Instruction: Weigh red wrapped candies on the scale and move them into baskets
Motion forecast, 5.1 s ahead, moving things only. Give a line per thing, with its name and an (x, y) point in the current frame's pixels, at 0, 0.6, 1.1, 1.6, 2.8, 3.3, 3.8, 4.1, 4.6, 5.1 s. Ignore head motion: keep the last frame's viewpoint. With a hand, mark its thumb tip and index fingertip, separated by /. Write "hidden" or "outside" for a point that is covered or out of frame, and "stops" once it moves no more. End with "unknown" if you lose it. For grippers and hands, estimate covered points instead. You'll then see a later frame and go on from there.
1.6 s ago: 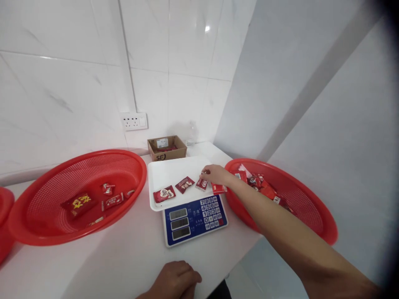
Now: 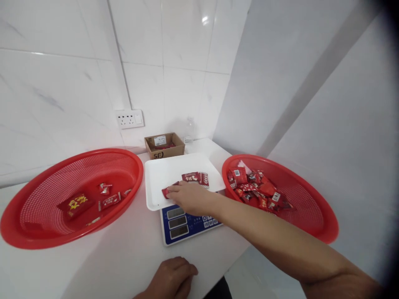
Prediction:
red candy packet with round white logo: (168, 192) (193, 190) stops
small dark red candy packet: hidden hidden hidden (259, 195) (193, 180) stops
left hand: (186, 276)/(198, 275) (188, 272)/(197, 273) (192, 270)/(198, 271) (194, 269)/(198, 271) (188, 270)/(198, 272) (191, 268)/(198, 271) stops
right hand: (174, 203)/(167, 200) (196, 182)/(189, 178) (267, 202)/(271, 202) (254, 198)/(253, 194) (202, 176)/(190, 170) (253, 182)/(250, 183) unknown

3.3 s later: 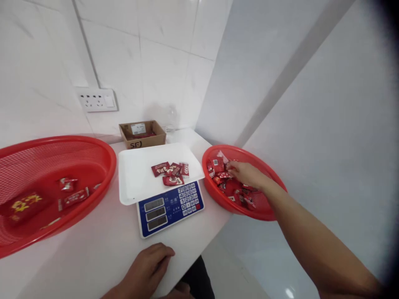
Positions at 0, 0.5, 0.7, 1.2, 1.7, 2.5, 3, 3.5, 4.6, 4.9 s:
small dark red candy packet: (173, 169) (173, 169) (173, 169) (173, 169) (173, 169) (173, 169) (173, 169) (173, 169) (173, 169) (159, 166)

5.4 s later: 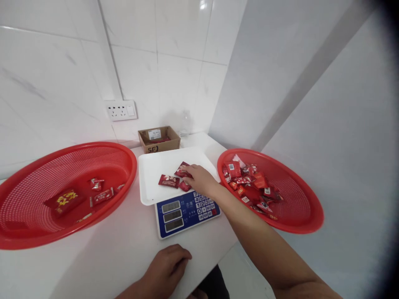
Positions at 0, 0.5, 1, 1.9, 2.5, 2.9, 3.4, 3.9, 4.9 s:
red candy packet with white lettering: (194, 173) (184, 175) stops
small dark red candy packet: (182, 169) (180, 169) (180, 169) (180, 169) (180, 169) (180, 169) (180, 169) (181, 169) (168, 169)
orange-red candy packet: hidden hidden (244, 192) (190, 170) (189, 168) stops
left hand: (184, 259)/(192, 262) (187, 259)/(193, 261) (187, 258)/(193, 260) (185, 259)/(192, 261) (184, 259)/(192, 260) (184, 259)/(192, 262) (172, 230)/(181, 222) (189, 182)/(186, 165) (144, 171)/(142, 161)
right hand: (185, 177)/(180, 169) (249, 192)/(242, 188) (245, 196)/(240, 195) (189, 171)/(185, 168) (192, 167)/(188, 165) (234, 167)/(229, 160) (210, 234)/(204, 230) (198, 247)/(192, 242) (195, 244)/(191, 244)

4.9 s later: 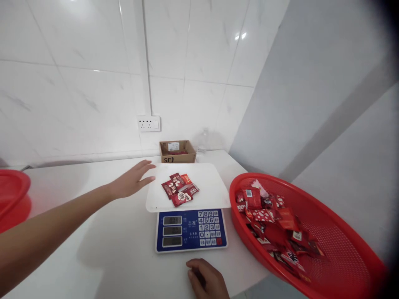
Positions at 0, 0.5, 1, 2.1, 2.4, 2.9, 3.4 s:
small dark red candy packet: (177, 180) (177, 180) (177, 180) (177, 180) (183, 183) (169, 172) hidden
orange-red candy packet: (186, 179) (186, 179) (186, 179) (186, 179) (180, 176) (171, 173) hidden
red plastic basket: (9, 199) hidden hidden (83, 190) stops
right hand: (189, 270)/(185, 268) (187, 262)/(184, 260) (188, 265)/(186, 262) (189, 262)/(186, 259) stops

